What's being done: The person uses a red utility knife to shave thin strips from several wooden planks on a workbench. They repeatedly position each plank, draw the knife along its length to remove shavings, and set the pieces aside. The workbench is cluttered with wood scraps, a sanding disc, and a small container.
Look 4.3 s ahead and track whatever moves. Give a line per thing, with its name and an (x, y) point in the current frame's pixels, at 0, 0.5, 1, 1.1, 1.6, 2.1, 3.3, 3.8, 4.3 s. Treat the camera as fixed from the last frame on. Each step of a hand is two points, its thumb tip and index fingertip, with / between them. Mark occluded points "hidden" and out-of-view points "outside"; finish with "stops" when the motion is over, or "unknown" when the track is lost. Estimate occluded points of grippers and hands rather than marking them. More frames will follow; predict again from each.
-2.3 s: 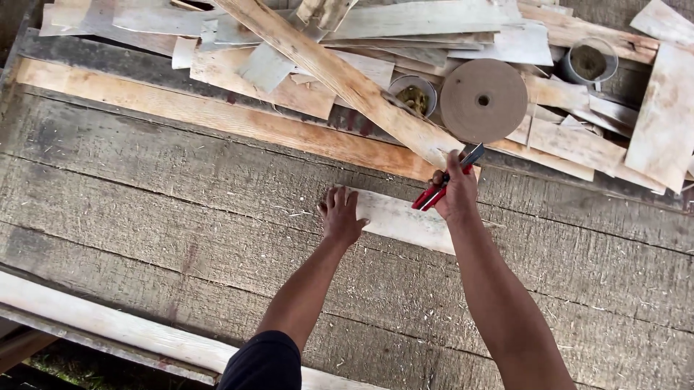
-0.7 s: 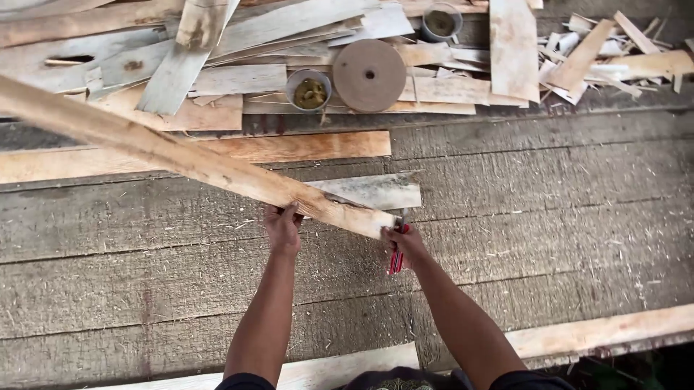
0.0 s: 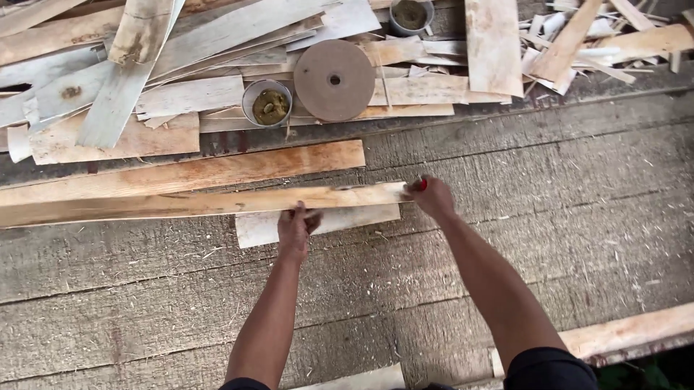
red utility knife: (421, 185) (423, 113) (434, 101) (431, 107) (451, 121) (469, 86) (471, 97) (463, 115) (482, 161)
long wood strip with dark knot: (179, 205) (190, 215) (208, 212) stops
long orange wood strip: (640, 43) (640, 43) (640, 43) (640, 43) (640, 43) (503, 85) (487, 91) (496, 89) (534, 127)
long pale speckled wood strip: (401, 91) (401, 91) (401, 91) (401, 91) (401, 91) (400, 67) (387, 79) stops
left hand: (299, 200)/(303, 204) (337, 175)/(343, 177) (343, 173)/(346, 174) (348, 168)/(347, 165) (336, 118)/(337, 126) (348, 109)/(346, 116) (347, 119)/(344, 109) (350, 119)/(346, 114) (357, 157)/(350, 150)
right hand: (404, 192)/(415, 185) (405, 118)/(403, 80) (409, 115)/(400, 85) (413, 113)/(407, 85) (449, 107)/(454, 108) (466, 72)/(470, 69) (472, 75)/(472, 82) (463, 93)/(460, 103) (481, 143)/(481, 150)

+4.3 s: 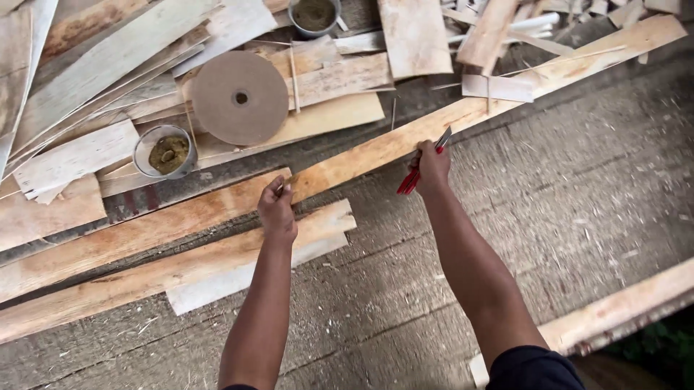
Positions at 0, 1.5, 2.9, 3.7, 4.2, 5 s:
red utility knife: (424, 163) (400, 336) (408, 352) (374, 349) (383, 319) (394, 102)
long orange wood strip: (483, 105) (478, 266) (526, 301) (463, 285) (463, 261) (485, 236)
left hand: (287, 185)/(280, 177) (304, 375)/(286, 348) (310, 387)/(297, 362) (267, 389)/(247, 373) (269, 346)/(252, 328) (309, 161)/(279, 148)
right hand: (419, 143)/(421, 150) (393, 313)/(395, 317) (410, 331)/(413, 329) (364, 331)/(369, 326) (369, 300)/(370, 300) (386, 88)/(394, 86)

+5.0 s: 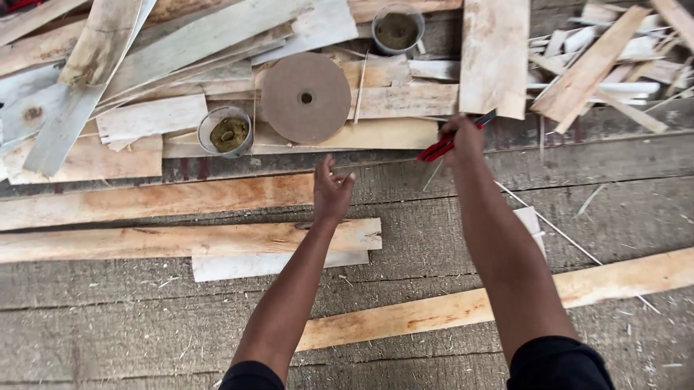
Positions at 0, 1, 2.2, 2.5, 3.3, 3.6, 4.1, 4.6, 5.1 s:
red utility knife: (453, 138) (475, 134) (540, 206) (444, 200) (477, 218) (527, 238) (571, 260) (529, 321) outside
long pale speckled wood strip: (369, 103) (374, 102) (365, 153) (375, 153) (456, 177) (476, 194) (493, 216) (438, 296) (383, 371)
left hand: (354, 175)/(329, 155) (384, 172)/(359, 153) (358, 162)/(347, 150) (368, 170)/(354, 165) (382, 174)/(377, 173) (379, 178)/(371, 181) (376, 184)/(376, 194) (304, 278)/(313, 272) (254, 351)/(265, 342)
right hand: (450, 122)/(458, 122) (482, 107)/(479, 114) (572, 191)/(573, 196) (457, 175)/(449, 184) (486, 198)/(483, 202) (542, 225)/(542, 226) (582, 246)/(586, 245) (554, 300)/(542, 303) (461, 371)/(461, 378)

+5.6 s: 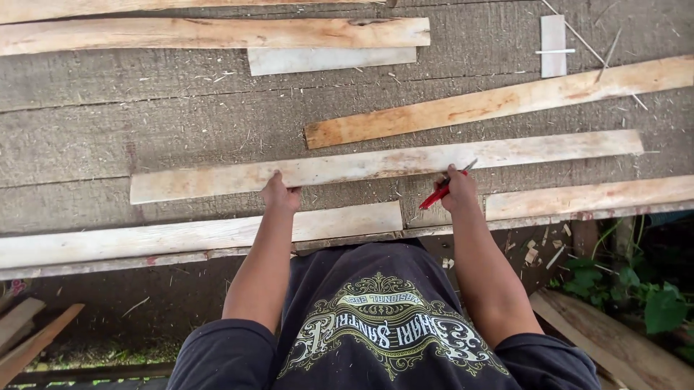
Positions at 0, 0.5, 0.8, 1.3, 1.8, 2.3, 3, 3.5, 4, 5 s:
red utility knife: (446, 187) (453, 184) (467, 156) (471, 136) (473, 115) outside (427, 12) (399, 38) (402, 44) (407, 93)
long wood strip with dark knot: (201, 32) (201, 32) (201, 32) (201, 32) (201, 32) (201, 32) (195, 39) (175, 39) (175, 45) (205, 59)
long orange wood strip: (510, 100) (510, 100) (507, 97) (516, 97) (541, 75) outside outside stops
long pale speckled wood strip: (390, 164) (389, 167) (393, 177) stops
short grey-white veneer piece: (332, 58) (332, 58) (332, 58) (332, 58) (332, 58) (332, 58) (332, 58) (326, 60) (325, 63) (340, 164)
left hand: (276, 170)/(277, 175) (302, 157)/(286, 165) (324, 132)/(303, 136) (326, 127)/(303, 136) (335, 107)/(315, 108) outside (261, 40)/(237, 48) (269, 69)/(263, 76) (268, 61)/(269, 73) (291, 96)/(266, 70)
right hand: (452, 165)/(452, 169) (454, 162)/(455, 165) (470, 133)/(468, 136) (476, 111)/(472, 120) (483, 92)/(481, 95) outside (406, 34)/outside (379, 65)/(371, 21) (386, 61)/(382, 29) (388, 91)/(382, 59)

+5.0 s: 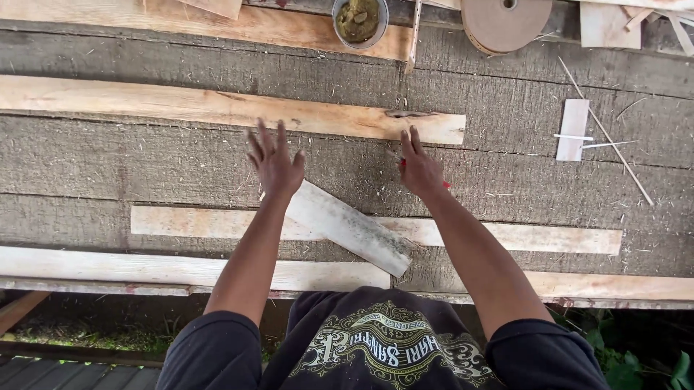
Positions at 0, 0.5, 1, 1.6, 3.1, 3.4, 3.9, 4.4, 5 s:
red utility knife: (421, 171) (416, 149) (390, 137) (462, 156) (614, 157) (608, 146) (585, 142) (583, 139) (603, 150)
long wood strip with dark knot: (217, 106) (196, 104) (192, 106) (251, 114) (339, 129) (364, 132) (355, 130) (345, 130) (338, 126)
small pinkish-white veneer rectangle: (573, 130) (573, 130) (573, 130) (573, 130) (573, 130) (573, 130) (563, 127) (547, 129) (553, 117)
long thin wood sliver: (605, 132) (605, 132) (605, 132) (605, 132) (605, 132) (605, 132) (583, 143) (566, 152) (576, 175)
left hand: (302, 152)/(280, 121) (310, 141)/(304, 113) (309, 145)/(296, 111) (300, 145)/(294, 106) (509, 173)/(515, 143) (559, 166)/(563, 137) (552, 171)/(554, 141) (545, 177)/(550, 144) (562, 155)/(570, 121)
right hand: (402, 165)/(401, 131) (394, 149)/(399, 123) (361, 137)/(360, 108) (447, 155)/(442, 127) (587, 156)/(628, 144) (586, 147)/(612, 135) (568, 148)/(586, 143) (566, 143)/(569, 146) (595, 129)/(589, 130)

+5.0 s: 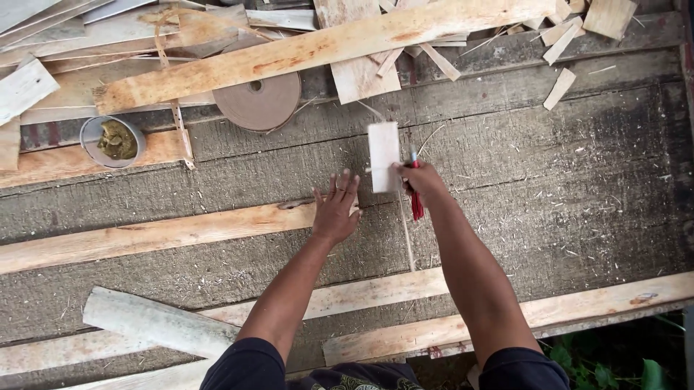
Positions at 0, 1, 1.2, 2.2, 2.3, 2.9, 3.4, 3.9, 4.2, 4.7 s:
red utility knife: (415, 188) (374, 116) (387, 101) (545, 112) (547, 112) (557, 101) (538, 96) (518, 56) (494, 55) (344, 204)
wide pale veneer sheet: (358, 49) (349, 21) (357, 17) (387, 5) stops
small pinkish-white veneer rectangle: (384, 157) outside outside outside outside outside outside outside outside hidden
small narrow wood scrap: (560, 89) (560, 89) (560, 89) (560, 89) (556, 87) (564, 78) (591, 53) (529, 3) (514, 18) (488, 45)
left hand: (361, 209)/(357, 175) (264, 123)/(264, 124) (262, 119)/(262, 117) (436, 141)/(438, 123) (440, 143)/(442, 125) (434, 148)/(436, 134) (432, 146)/(433, 134) (435, 145)/(436, 133) (399, 144)/(400, 134) (274, 232)/(268, 219)
right hand: (396, 172)/(401, 170) (378, 88)/(380, 91) (390, 78)/(395, 80) (536, 108)/(561, 101) (534, 105)/(551, 106) (542, 102)/(553, 108) (559, 72)/(558, 74) (528, 26)/(519, 30) (500, 21)/(497, 22) (336, 220)/(333, 186)

